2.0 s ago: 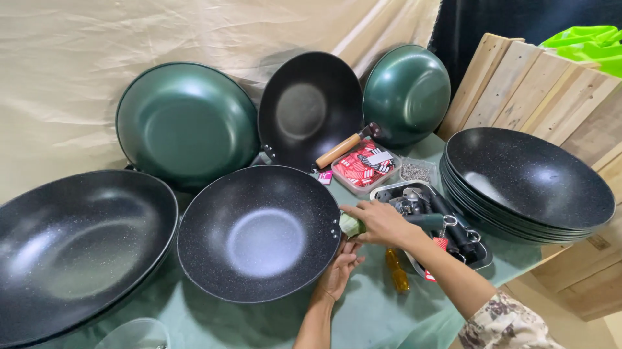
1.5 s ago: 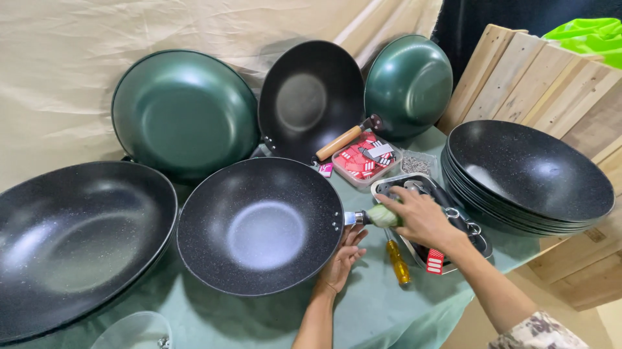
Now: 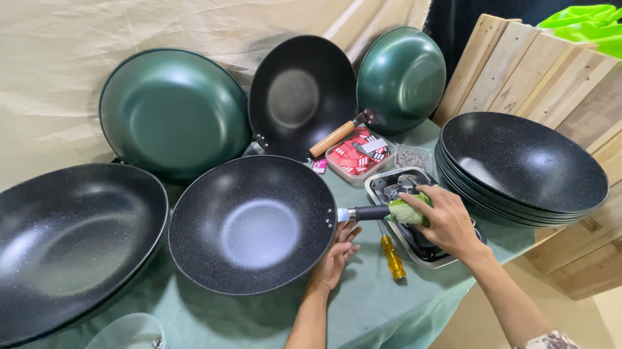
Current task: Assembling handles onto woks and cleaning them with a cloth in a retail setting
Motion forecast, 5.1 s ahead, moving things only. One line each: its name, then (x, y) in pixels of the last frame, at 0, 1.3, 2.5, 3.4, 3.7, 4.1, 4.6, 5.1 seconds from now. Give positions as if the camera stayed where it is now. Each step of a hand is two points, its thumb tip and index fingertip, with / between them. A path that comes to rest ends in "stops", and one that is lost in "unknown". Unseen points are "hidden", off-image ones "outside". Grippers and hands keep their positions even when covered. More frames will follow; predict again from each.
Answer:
green patterned cloth: (408, 208) (345, 214) (364, 215) (349, 218) (407, 210) (340, 216) (405, 218) (349, 222)
left hand: (349, 246)/(346, 218) (350, 245)/(350, 223) stops
right hand: (418, 220)/(403, 194) (348, 226)/(345, 209) (369, 227)/(359, 198) (349, 232)/(349, 202) (398, 213)/(398, 200) (338, 222)/(341, 205) (398, 223)/(401, 209) (349, 230)/(349, 209)

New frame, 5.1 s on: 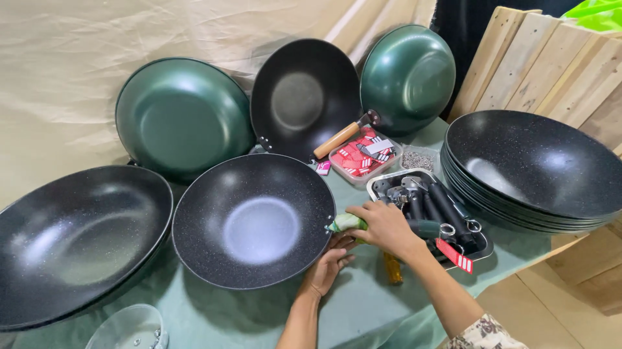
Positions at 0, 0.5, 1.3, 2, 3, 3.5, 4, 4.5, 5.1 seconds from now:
green wok with black and green handle: (257, 221) (259, 222) (286, 220) (294, 206) (286, 201) (290, 182) (282, 167) (277, 160) (272, 162)
green patterned cloth: (347, 224) (353, 260) (349, 245) (271, 144) (244, 154) (266, 150) (292, 124) (276, 196) (225, 204)
left hand: (345, 251)/(348, 228) (312, 265)/(312, 246) (336, 254)/(328, 256) (253, 221)/(263, 223) (194, 201)/(217, 208) (204, 200)/(224, 210) (206, 179)/(221, 186) (196, 187)/(209, 186) (193, 194)/(205, 198)
right hand: (347, 233)/(348, 211) (355, 267)/(352, 243) (357, 239)/(350, 225) (251, 155)/(245, 122) (216, 164)/(224, 144) (236, 167)/(245, 141) (276, 125)/(284, 103) (263, 218)/(260, 194) (219, 219)/(220, 209)

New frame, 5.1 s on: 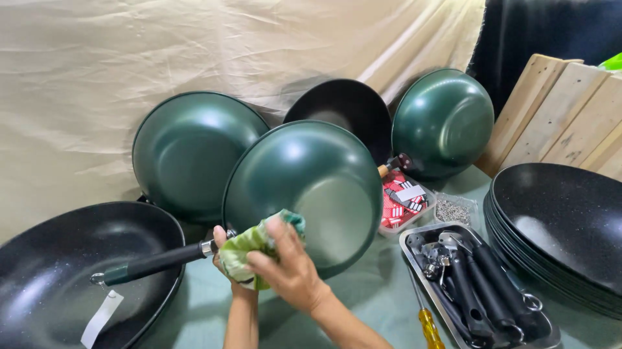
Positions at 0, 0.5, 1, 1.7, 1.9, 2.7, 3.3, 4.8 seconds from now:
green wok with black and green handle: (300, 199) (308, 202) (328, 206) (315, 196) (309, 189) (288, 197) (289, 196) (323, 206)
green patterned cloth: (257, 248) (373, 184) (326, 195) (322, 188) (281, 212) (323, 225) (327, 223) (382, 176)
left hand: (217, 230)/(229, 234) (226, 219)/(242, 229) (239, 227)/(259, 245) (239, 224)/(263, 234) (225, 222)/(248, 229) (218, 231)/(232, 231) (216, 235)/(232, 237) (233, 225)/(253, 240)
right hand: (249, 265)/(252, 254) (391, 190)/(389, 172) (304, 219)/(303, 200) (307, 212)/(306, 189) (263, 243)/(252, 230) (320, 249)/(317, 226) (324, 251)/(318, 230) (376, 195)/(375, 171)

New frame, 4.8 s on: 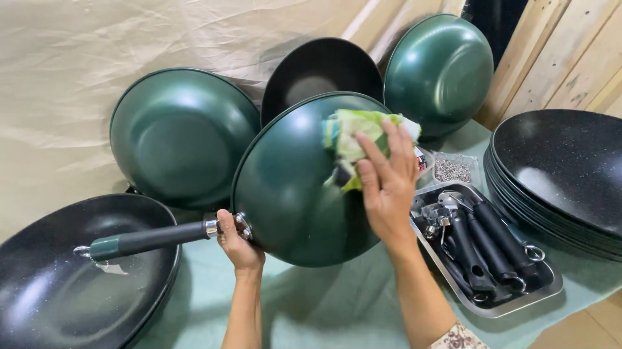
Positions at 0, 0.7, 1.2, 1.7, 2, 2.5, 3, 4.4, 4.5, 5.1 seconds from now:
green wok with black and green handle: (311, 180) (310, 177) (294, 173) (291, 176) (290, 178) (291, 178) (289, 177) (297, 184) (297, 184) (298, 178)
green patterned cloth: (365, 142) (306, 169) (266, 210) (263, 220) (331, 164) (356, 151) (280, 200) (377, 134) (362, 144) (266, 201)
left hand: (218, 210)/(241, 223) (220, 211)/(245, 220) (207, 212)/(234, 219) (205, 212)/(228, 223) (205, 213)/(229, 220) (204, 213)/(229, 222) (202, 216)/(225, 220) (208, 218)/(224, 213) (208, 219)/(227, 217) (209, 221)/(228, 217)
right hand: (361, 164)/(358, 137) (292, 201)/(289, 177) (254, 247)/(241, 230) (254, 256)/(239, 242) (316, 191)/(320, 166) (351, 175)/(361, 151) (267, 235)/(262, 215) (394, 153)/(390, 129) (361, 169)/(361, 141) (263, 239)/(246, 230)

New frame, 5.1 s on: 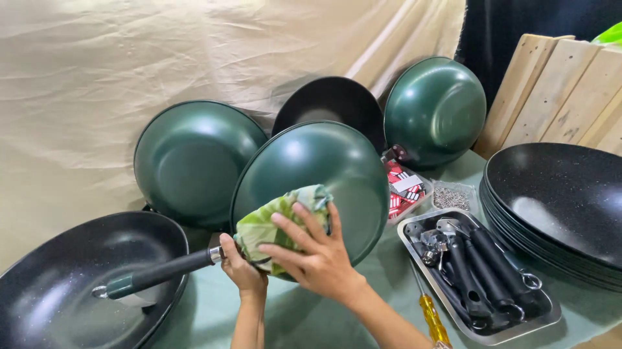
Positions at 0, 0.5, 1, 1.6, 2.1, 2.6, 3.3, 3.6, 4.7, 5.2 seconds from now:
green wok with black and green handle: (308, 201) (294, 199) (285, 208) (281, 208) (311, 205) (328, 212) (328, 273) (331, 296) (326, 296) (297, 224)
green patterned cloth: (280, 219) (271, 226) (303, 207) (334, 208) (392, 162) (303, 209) (378, 234) (385, 309) outside (329, 283)
left hand: (223, 239)/(241, 236) (217, 240)/(235, 239) (214, 241)/(231, 238) (210, 243)/(227, 246) (225, 240)/(234, 251) (237, 239)/(245, 242) (243, 252)/(248, 269) (238, 271)/(251, 279) outside/(286, 348) (272, 289)/(262, 269)
right hand: (275, 255)/(260, 245) (264, 264)/(249, 252) (293, 238)/(287, 217) (335, 232)/(333, 212) (402, 184)/(400, 175) (282, 252)/(274, 230) (384, 243)/(376, 219) (392, 317)/(383, 293) outside (326, 299)/(316, 282)

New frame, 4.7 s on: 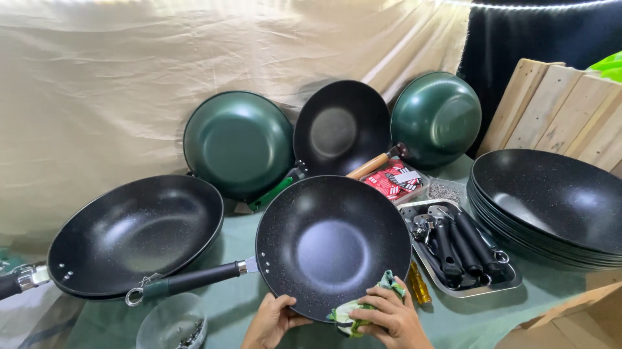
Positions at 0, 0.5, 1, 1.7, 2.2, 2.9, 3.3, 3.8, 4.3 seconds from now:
green wok with black and green handle: (330, 248) (311, 197) (313, 185) (316, 181) (319, 184) (322, 184) stops
green patterned cloth: (364, 304) (333, 247) (323, 218) (325, 207) (322, 211) (301, 200) (292, 155) (318, 136) (293, 193)
left hand: (297, 299)/(293, 290) (284, 251)/(276, 235) (284, 232)/(280, 224) (302, 233)/(304, 234) (301, 239)/(302, 239) (302, 240)/(304, 239) (301, 240)/(300, 237) (303, 239)/(305, 245) (304, 239)/(305, 240)
right hand: (359, 327)/(352, 314) (330, 259)/(322, 246) (316, 229)/(315, 211) (312, 222)/(317, 201) (317, 226)/(310, 205) (312, 210)/(292, 202) (292, 168)/(293, 155) (314, 142)/(325, 130) (302, 203)/(292, 194)

